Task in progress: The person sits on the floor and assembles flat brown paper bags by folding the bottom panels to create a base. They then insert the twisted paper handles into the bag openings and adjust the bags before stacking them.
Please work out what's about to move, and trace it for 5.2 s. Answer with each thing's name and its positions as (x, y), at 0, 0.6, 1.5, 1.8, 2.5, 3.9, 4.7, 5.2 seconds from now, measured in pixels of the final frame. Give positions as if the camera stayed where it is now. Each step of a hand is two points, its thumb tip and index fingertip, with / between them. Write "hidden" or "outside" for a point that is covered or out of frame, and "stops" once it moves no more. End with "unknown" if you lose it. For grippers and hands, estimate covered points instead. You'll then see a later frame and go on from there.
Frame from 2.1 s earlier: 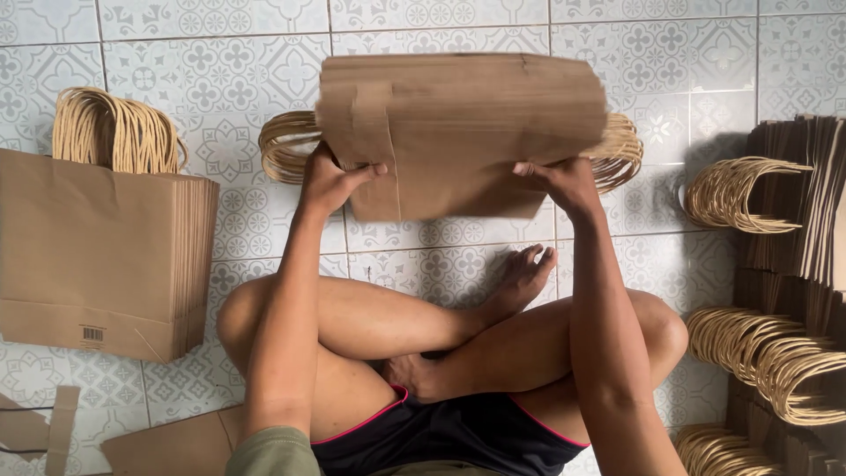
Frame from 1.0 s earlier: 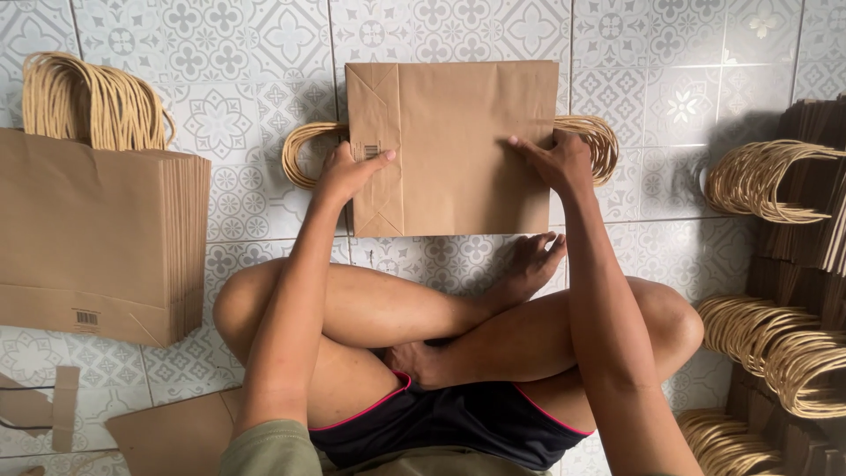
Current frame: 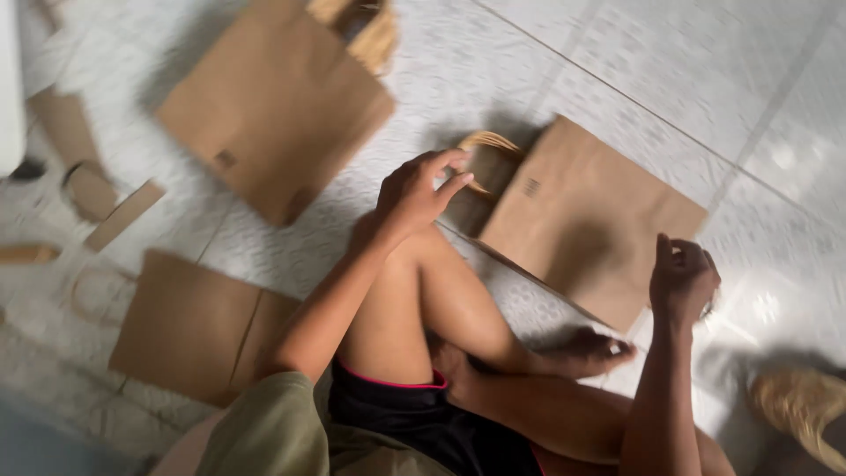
brown paper bag with handles: (271, 108) (271, 108) (354, 158) (485, 238) (504, 376) (559, 437) outside (596, 473)
left hand: (465, 179)/(463, 157) (248, 212)/(241, 211) (361, 302)/(352, 262) (406, 367)/(417, 308) outside outside (439, 426)/(468, 460) outside
right hand: (665, 240)/(670, 249) (388, 117)/(408, 90) (503, 114)/(506, 109) (693, 240)/(693, 223) outside outside outside outside

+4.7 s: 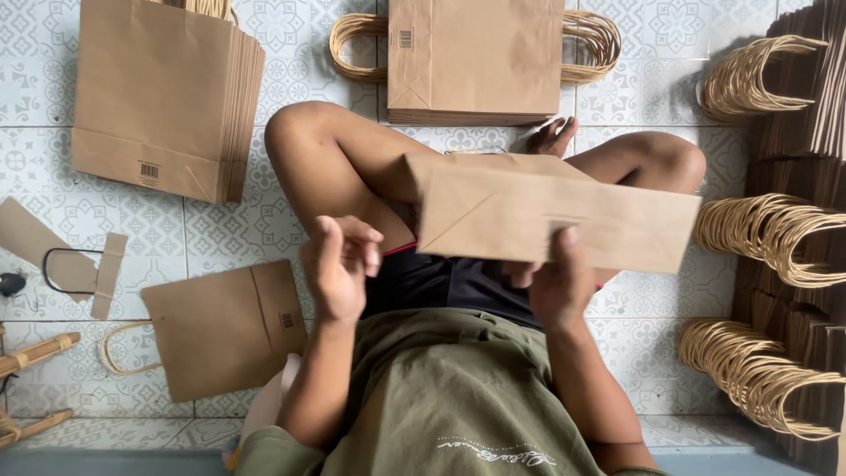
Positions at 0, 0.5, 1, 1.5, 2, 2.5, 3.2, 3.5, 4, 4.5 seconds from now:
brown paper bag with handles: (535, 205) (506, 212) (482, 200) (475, 201) (476, 202) (479, 203) (477, 178) (475, 210) (479, 237) (484, 208)
left hand: (321, 216)/(376, 241) (413, 236)/(432, 265) (389, 240)/(413, 269) (361, 240)/(407, 270) (360, 234)/(413, 249) (381, 258)/(399, 251) (391, 251)/(379, 183) (400, 233)/(389, 192) (386, 169)/(381, 190) (376, 172)/(371, 163)
right hand: (574, 234)/(535, 230) (515, 252)/(481, 282) (601, 238)/(582, 234) (592, 243)/(578, 239) (592, 250)/(577, 244) (561, 255)/(584, 216) (550, 259)/(603, 189) (528, 255)/(546, 217) (621, 186)/(612, 184) (638, 191)/(636, 180)

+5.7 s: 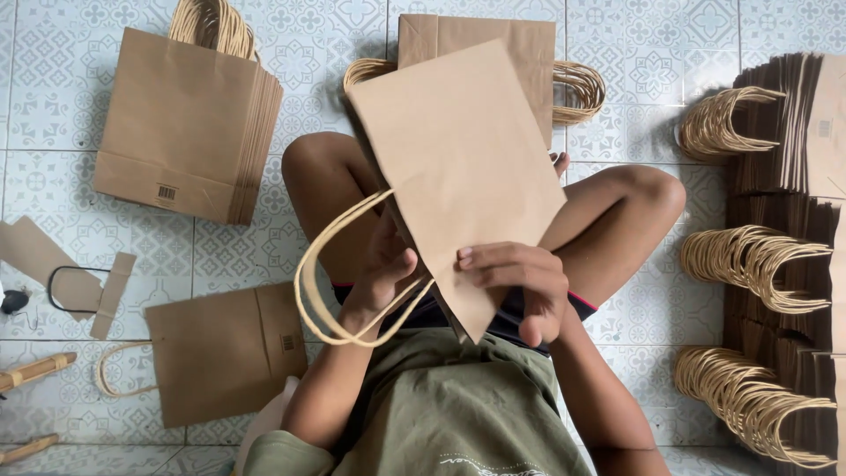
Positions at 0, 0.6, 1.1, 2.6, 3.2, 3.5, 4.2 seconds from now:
brown paper bag with handles: (456, 178) (461, 165) (460, 165) (489, 131) (497, 139) (548, 114) (505, 125)
left hand: (409, 255)/(412, 193) (458, 237)/(421, 186) (446, 197)/(411, 159) (504, 185)/(514, 149) (522, 192)/(527, 163) (317, 129)/(324, 114) (420, 133)/(426, 125)
right hand: (538, 352)/(471, 284) (502, 205)/(504, 162) (499, 154)/(481, 125) (574, 24)/(563, 21) (577, 48)/(560, 34) (619, 68)/(608, 47) (598, 116)/(591, 88)

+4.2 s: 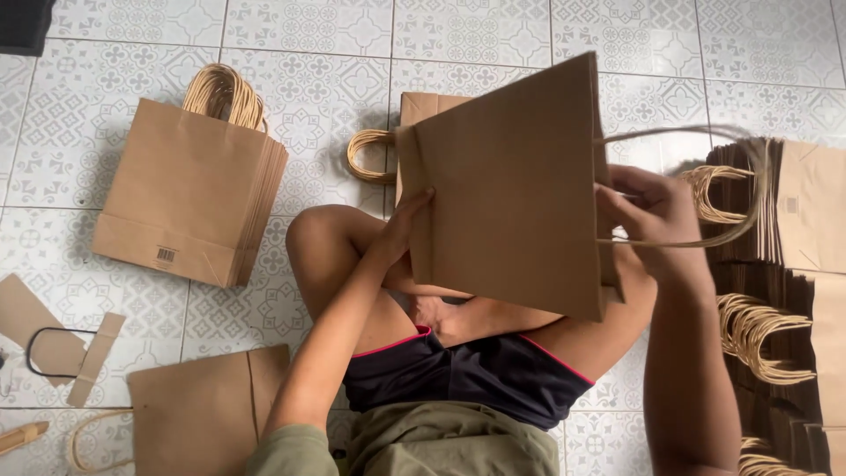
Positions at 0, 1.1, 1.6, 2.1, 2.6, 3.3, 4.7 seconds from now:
brown paper bag with handles: (509, 192) (437, 148) (455, 190) (507, 152) (466, 140) (481, 137) (479, 137)
left hand: (428, 192)/(433, 182) (379, 196)/(392, 186) (313, 147)/(355, 134) (366, 137)/(370, 144) (339, 116)/(345, 122) (350, 143)/(349, 145) (349, 153)/(345, 155)
right hand: (596, 196)/(589, 169) (477, 221)/(488, 197) (558, 240)/(543, 223) (589, 134)/(593, 130) (526, 160)/(547, 139) (545, 149)/(559, 137) (547, 152)/(559, 145)

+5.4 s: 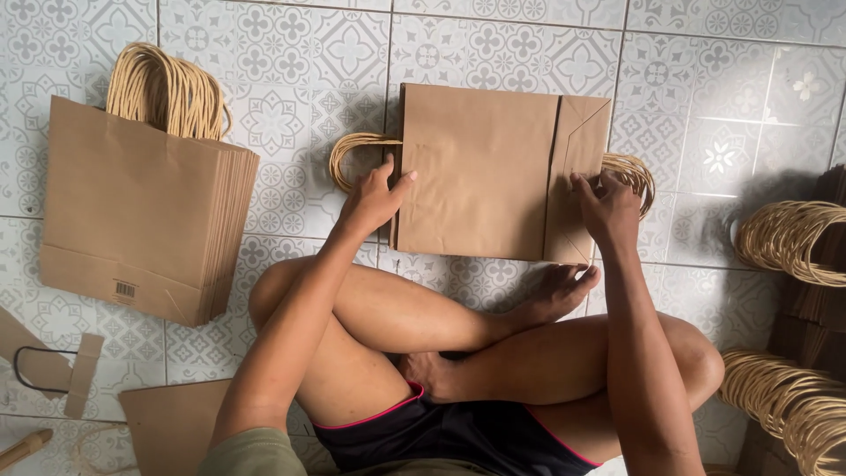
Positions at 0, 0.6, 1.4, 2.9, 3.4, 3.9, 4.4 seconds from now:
brown paper bag with handles: (130, 209) (130, 209) (130, 209) (221, 267) (319, 387) (422, 434) (539, 437)
left hand: (412, 175)/(390, 163) (409, 173)/(393, 163) (237, 289)/(242, 270) (267, 373)/(238, 335) outside outside outside
right hand: (573, 178)/(589, 196) (566, 181)/(588, 180) (469, 186)/(473, 179) (256, 211)/(265, 183) (480, 436)/(500, 347) outside outside

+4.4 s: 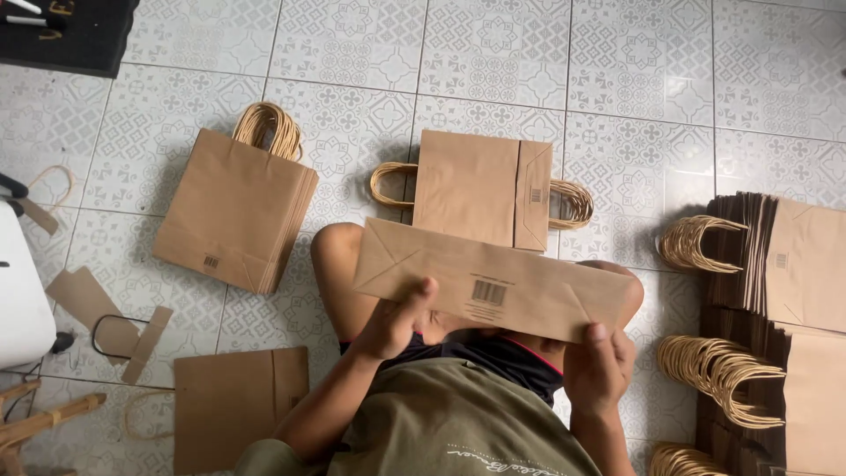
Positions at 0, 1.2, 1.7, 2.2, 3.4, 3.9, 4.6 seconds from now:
brown paper bag with handles: (492, 280) (502, 263) (507, 246) (489, 269) (501, 261) (510, 171) (475, 196)
left hand: (426, 286)/(428, 308) (428, 254)/(423, 285) (439, 252)/(448, 246) (412, 267)/(418, 278) (379, 277)/(388, 251) (377, 208)/(392, 189) (416, 223)/(434, 248)
right hand: (599, 328)/(577, 329) (558, 274)/(571, 248) (516, 282)/(515, 272) (515, 264)/(482, 292) (617, 279)/(571, 264) (665, 191)/(619, 186) (471, 223)/(463, 241)

